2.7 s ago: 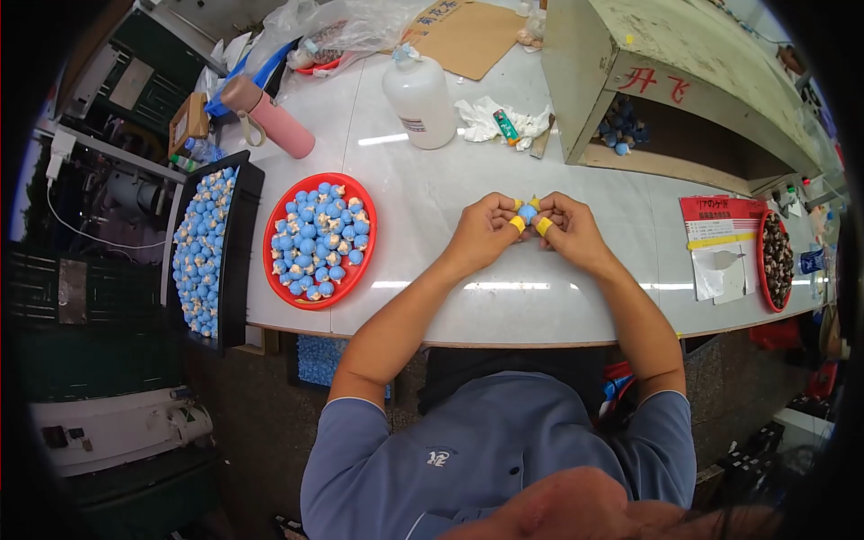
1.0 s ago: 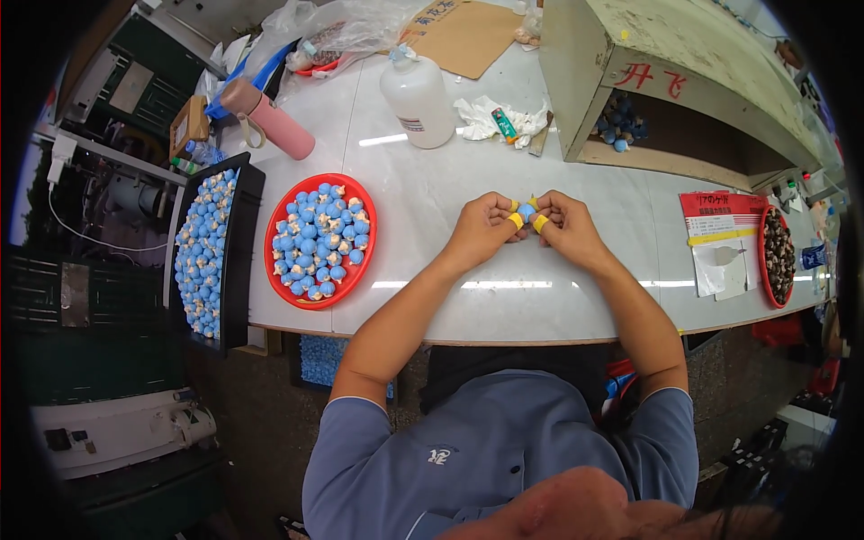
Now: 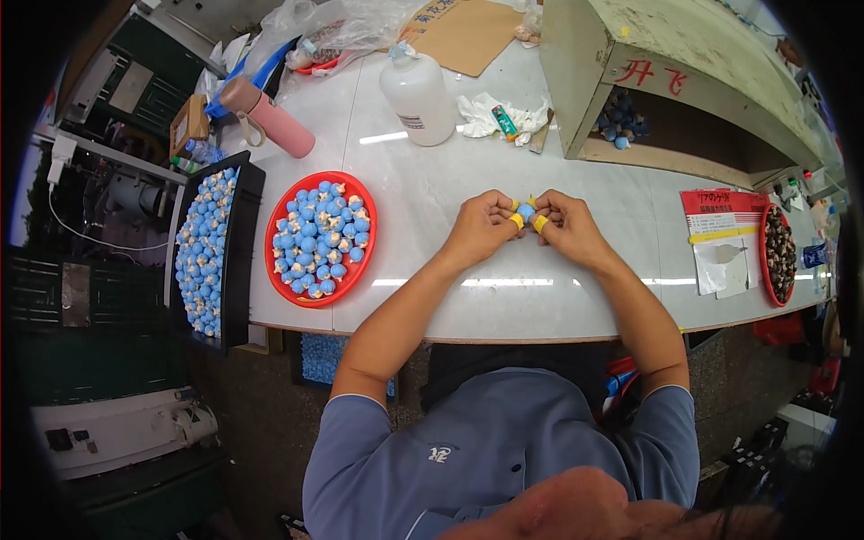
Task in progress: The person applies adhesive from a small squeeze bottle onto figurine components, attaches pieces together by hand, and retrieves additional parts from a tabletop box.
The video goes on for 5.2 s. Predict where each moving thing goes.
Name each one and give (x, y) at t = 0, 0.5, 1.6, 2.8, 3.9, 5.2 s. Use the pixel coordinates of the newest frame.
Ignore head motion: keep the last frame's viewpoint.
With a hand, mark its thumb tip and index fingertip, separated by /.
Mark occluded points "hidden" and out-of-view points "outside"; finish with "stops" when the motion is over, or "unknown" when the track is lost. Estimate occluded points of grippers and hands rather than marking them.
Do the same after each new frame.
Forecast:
blue-haired figurine head: (621, 142) (621, 142) (621, 142) (621, 142) (624, 143) (529, 225)
small translucent glue squeeze bottle: (726, 252) (726, 252) (726, 252) (726, 252) (726, 252) (694, 219)
left hand: (520, 221)/(517, 209) (520, 223)/(515, 212) (515, 219)/(517, 212) (466, 179)/(454, 166) (504, 196)/(495, 170) (526, 223)/(531, 211)
right hand: (536, 220)/(533, 214) (536, 221)/(535, 216) (533, 218)/(532, 215) (540, 204)/(538, 191) (618, 144)/(632, 132) (686, 207)/(694, 211)

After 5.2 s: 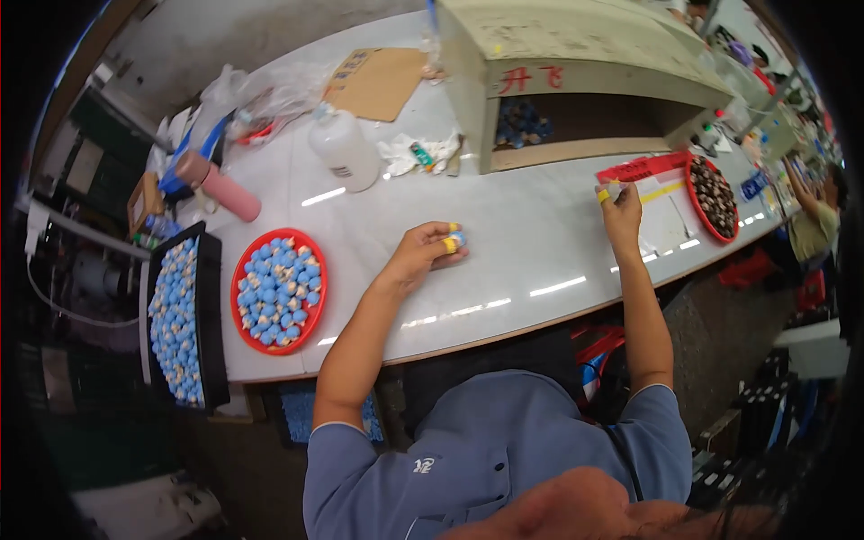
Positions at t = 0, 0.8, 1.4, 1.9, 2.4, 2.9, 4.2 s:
small translucent glue squeeze bottle: (614, 193) (496, 234) (486, 239) (485, 247) (485, 246) (485, 247) (565, 209)
right hand: (604, 186)/(614, 186) (486, 234)/(487, 220) (478, 240)/(480, 227) (477, 246)/(481, 235) (476, 248)/(479, 233) (477, 247)/(479, 236) (560, 213)/(571, 195)

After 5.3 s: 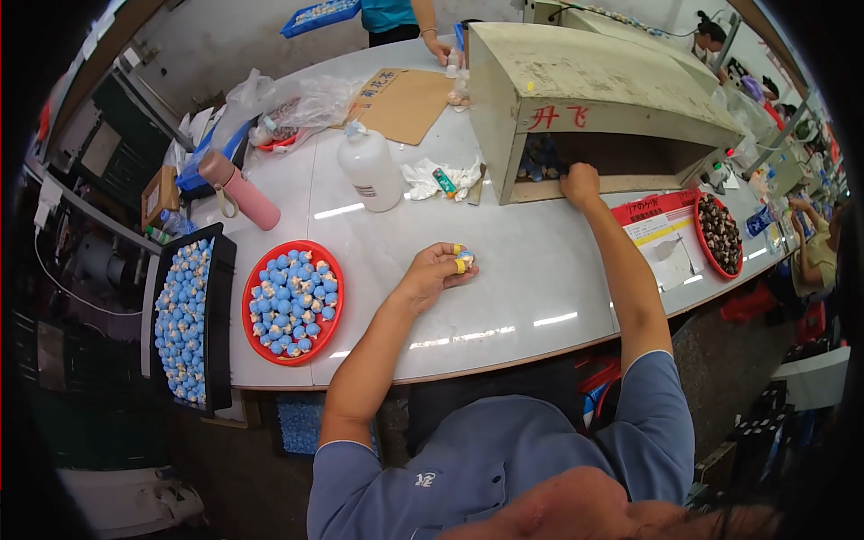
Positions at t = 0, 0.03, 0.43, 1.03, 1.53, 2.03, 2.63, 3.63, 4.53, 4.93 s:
blue-haired figurine head: (466, 258) (465, 258) (463, 245) (462, 245) (464, 247) (468, 249) (466, 251) (472, 263) (480, 251) (468, 238)
small blue figurine hair piece: hidden hidden (518, 211) (472, 242) (472, 242) (473, 247) (468, 247) (472, 259) (470, 243) (469, 237)
left hand: (465, 259)/(465, 248) (464, 260)/(465, 249) (463, 247)/(459, 237) (462, 244)/(459, 238) (458, 243)/(462, 241) (461, 246)/(462, 244) (461, 240)/(469, 250) (464, 250)/(466, 258) (475, 242)/(478, 248) (459, 235)/(458, 235)
right hand: (567, 176)/(573, 175) (567, 177)/(573, 176) (529, 202)/(523, 193) (476, 245)/(471, 233) (477, 246)/(473, 232) (478, 250)/(477, 237) (469, 246)/(477, 250) (474, 248)/(479, 260) (481, 236)/(486, 249) (470, 240)/(474, 236)

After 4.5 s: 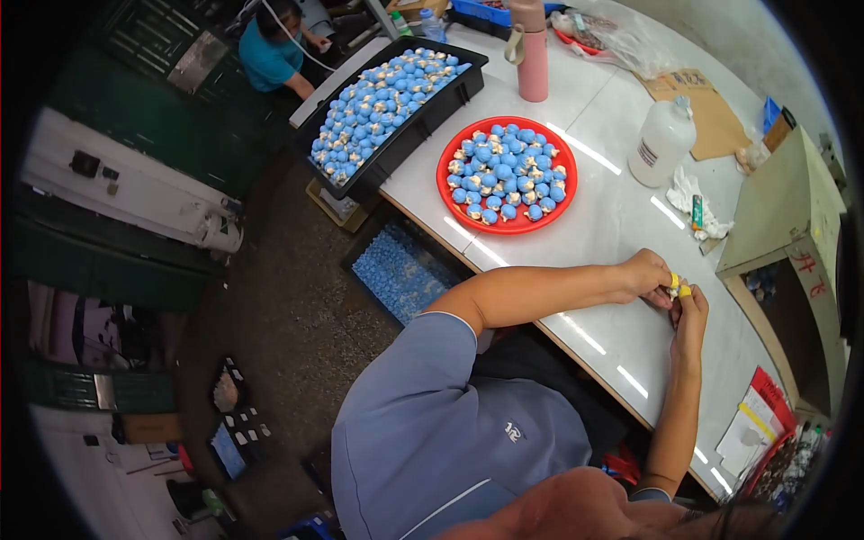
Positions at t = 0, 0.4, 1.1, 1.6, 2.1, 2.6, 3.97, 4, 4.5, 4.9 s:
blue-haired figurine head: (674, 290) (676, 272) (668, 287) stops
left hand: (678, 280)/(674, 286) (673, 263)/(671, 260) (664, 283)/(666, 280) (659, 288)/(660, 284) stops
right hand: (685, 281)/(679, 294) (677, 275)/(680, 274) (677, 291)/(679, 289) (670, 295)/(677, 297) (671, 293)/(677, 294) (668, 296)/(674, 299) (668, 295)/(673, 296) stops

